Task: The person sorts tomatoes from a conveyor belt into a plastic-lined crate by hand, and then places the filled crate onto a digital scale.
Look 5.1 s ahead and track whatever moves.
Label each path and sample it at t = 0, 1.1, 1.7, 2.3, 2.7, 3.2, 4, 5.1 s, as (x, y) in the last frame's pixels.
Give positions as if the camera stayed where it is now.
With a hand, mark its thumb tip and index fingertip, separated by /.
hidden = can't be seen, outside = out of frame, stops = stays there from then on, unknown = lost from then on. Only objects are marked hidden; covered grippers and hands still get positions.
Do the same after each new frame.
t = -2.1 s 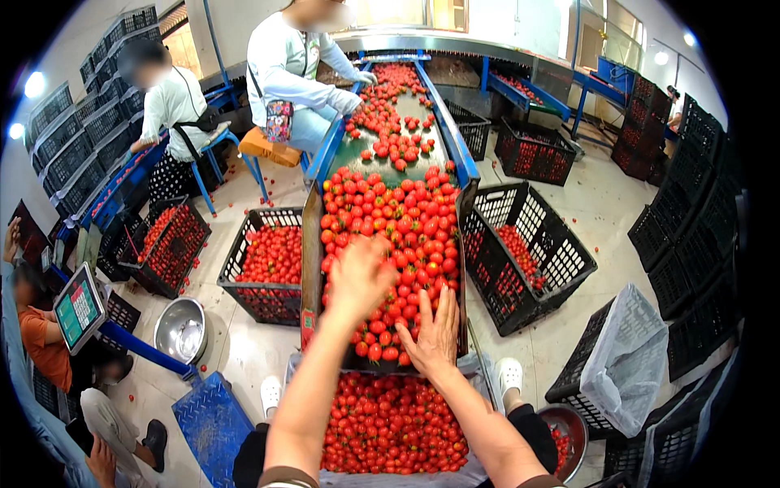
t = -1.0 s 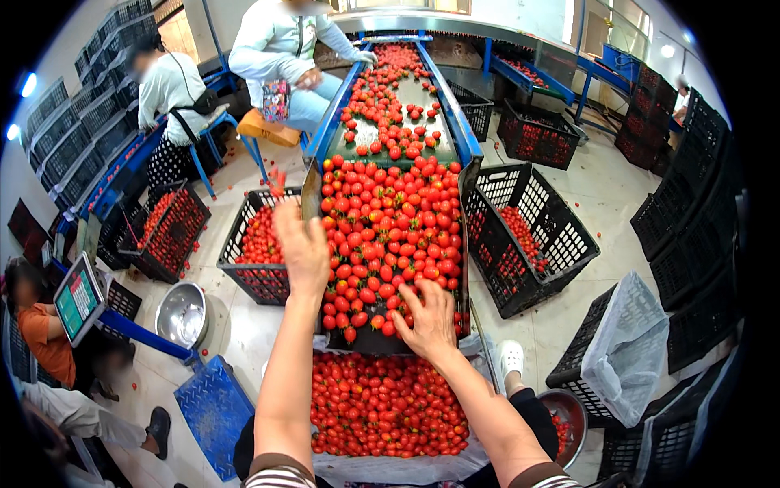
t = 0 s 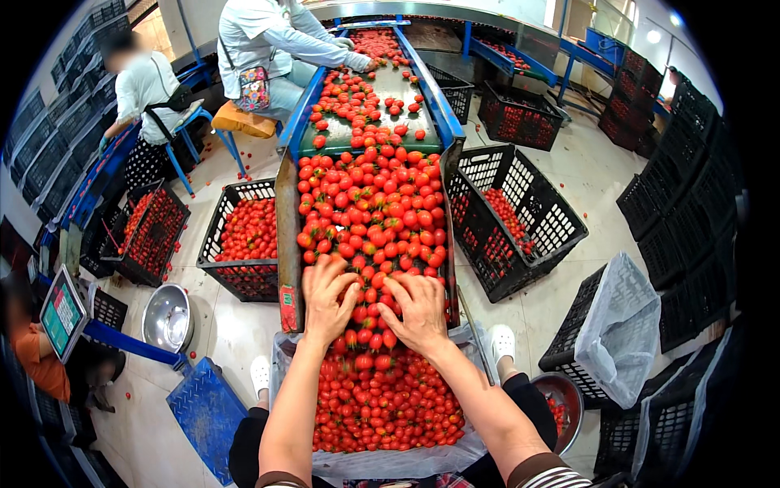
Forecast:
left hand: (358, 286)/(353, 266) (412, 271)/(406, 251) (386, 252)/(371, 217) (406, 229)/(383, 190) (390, 247)/(375, 232) (405, 268)/(418, 259) (315, 210)/(313, 205) (309, 227)/(309, 219)

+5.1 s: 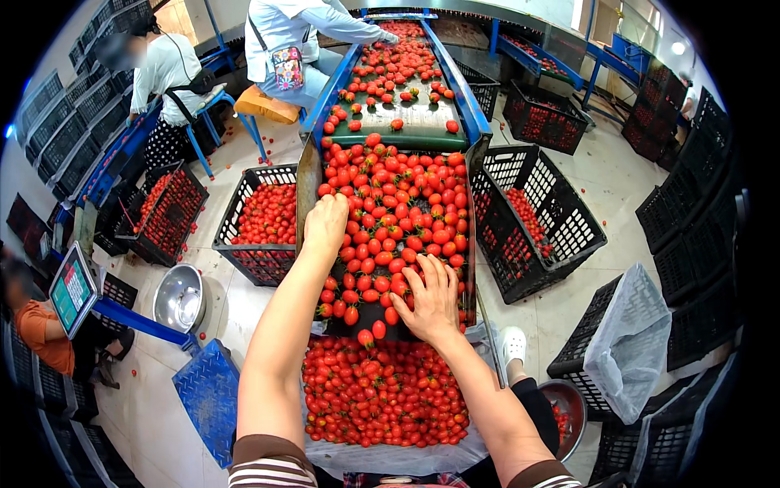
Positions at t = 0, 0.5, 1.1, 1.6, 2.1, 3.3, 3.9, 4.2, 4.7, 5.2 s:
handful of red cherry tomatoes: hidden hidden hidden hidden hidden hidden (432, 419) (414, 423) (403, 429) (393, 433)
left hand: (334, 213)/(335, 205) (389, 251)/(373, 219) (415, 217)/(397, 190) (389, 291)/(378, 272) (392, 378)/(393, 365) (337, 342)/(326, 327) (380, 404)/(369, 401) (352, 399)/(337, 393) (326, 416)/(318, 413) (363, 434)/(352, 417)
right hand: (395, 295)/(409, 269) (413, 270)/(426, 250) (426, 243)/(452, 220) (412, 297)/(422, 282) (508, 315)/(506, 306) (427, 368)/(427, 360) (427, 405)/(424, 405) (411, 403)/(405, 411) (402, 407)/(397, 418) (387, 416)/(379, 414)

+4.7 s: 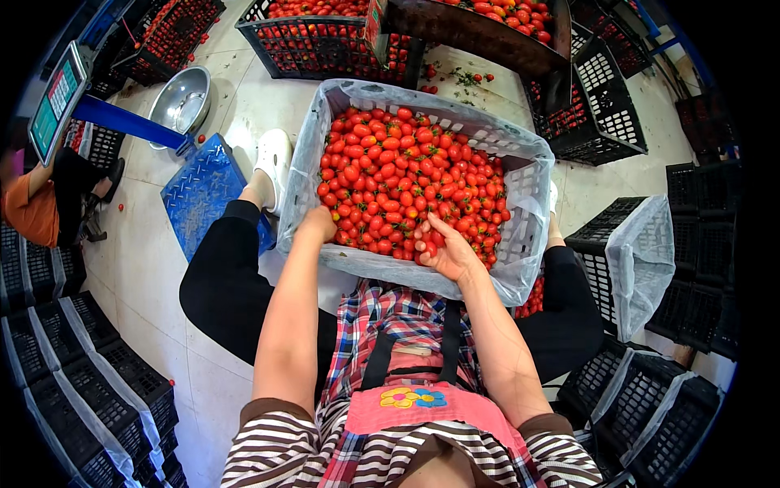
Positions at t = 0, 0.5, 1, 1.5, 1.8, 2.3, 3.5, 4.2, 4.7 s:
handful of red cherry tomatoes: (430, 242) (416, 246) (424, 254) (473, 242) (613, 132) hidden hidden hidden hidden
left hand: (334, 222)/(324, 220) (378, 245)/(366, 223) (330, 226)/(323, 220) (398, 219)/(382, 204) (368, 129)/(361, 125) (374, 144)/(373, 128) (368, 167)/(362, 160) (506, 231)/(502, 197) (362, 185)/(343, 166)
right hand: (434, 213)/(425, 227) (413, 222)/(401, 221) (417, 230)/(410, 230) (478, 218)/(469, 219) (632, 127)/(609, 124) (436, 148)/(442, 139) (608, 139)/(632, 132) (553, 103)/(560, 100) (537, 203)/(535, 194)

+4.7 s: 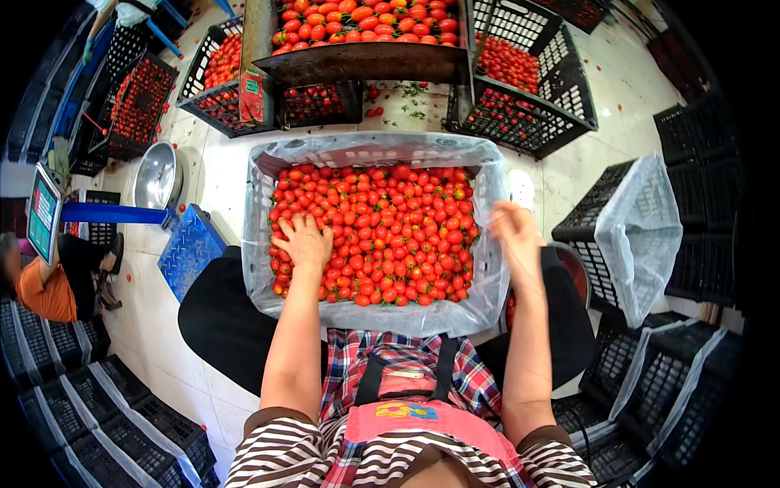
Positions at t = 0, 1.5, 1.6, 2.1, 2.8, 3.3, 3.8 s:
left hand: (325, 229)/(306, 214) (334, 276)/(318, 252) (336, 261)/(326, 242) (317, 270)/(315, 256) (428, 249)/(393, 214) (460, 230)/(448, 207) (367, 252)/(359, 235)
right hand: (495, 215)/(492, 204) (550, 132)/(540, 126) (503, 176)/(498, 164) (442, 256)/(442, 254) (457, 250)/(452, 229) (474, 245)/(471, 227) (466, 228)/(463, 222)

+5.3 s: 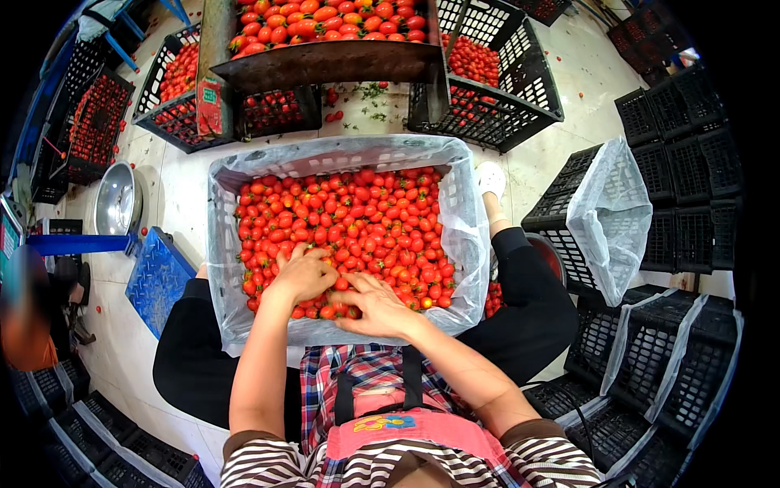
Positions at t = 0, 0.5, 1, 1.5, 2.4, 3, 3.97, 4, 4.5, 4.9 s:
metal chute gate with lever: (329, 63) (329, 63) (329, 63) (329, 63) (329, 63) (329, 63) (329, 63) (329, 63) (322, 62) (324, 124)
left hand: (333, 277)/(331, 277) (285, 292)/(261, 266) (285, 273)/(255, 257) (377, 263)/(336, 235) (315, 242)/(325, 223) (328, 289)/(329, 279) (372, 277)/(366, 242) (358, 269)/(354, 242) (357, 240)/(360, 209) (333, 106)/(279, 54)
right hand: (341, 321)/(340, 293) (239, 209)/(241, 190) (255, 250)/(257, 230) (358, 254)/(357, 229) (385, 236)/(363, 210) (396, 295)/(389, 270) (398, 252)/(386, 258) (408, 250)/(402, 255) outside/(464, 7) (462, 169)/(449, 164)

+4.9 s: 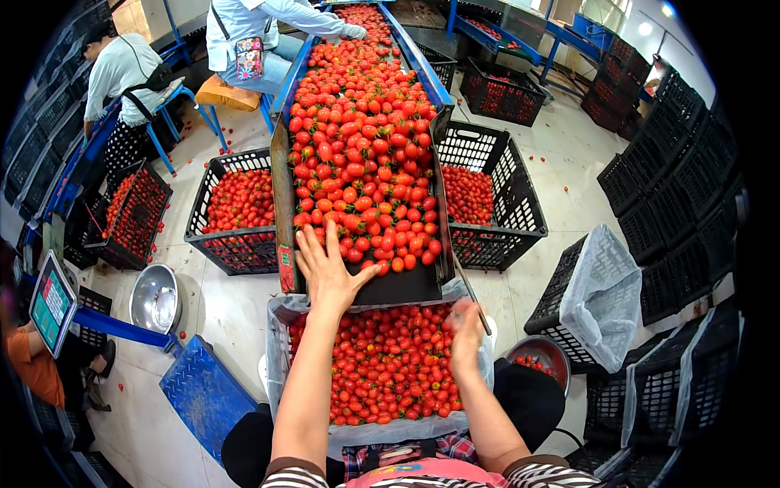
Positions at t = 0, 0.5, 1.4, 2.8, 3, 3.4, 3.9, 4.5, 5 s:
left hand: (371, 265)/(332, 224) (365, 278)/(343, 251) (349, 267)/(339, 248) (375, 258)/(360, 228) (363, 268)/(356, 256) (375, 267)/(371, 247) (363, 253)/(353, 241) (396, 218)/(385, 206) (378, 245)/(377, 237)
right hand: (466, 306)/(457, 302) (385, 282)/(400, 253) (390, 269)/(404, 251) (388, 256)/(400, 230) (383, 266)/(390, 247) (392, 257)/(406, 230) (385, 264)/(392, 247) (371, 292)/(376, 276) (378, 290)/(390, 263)

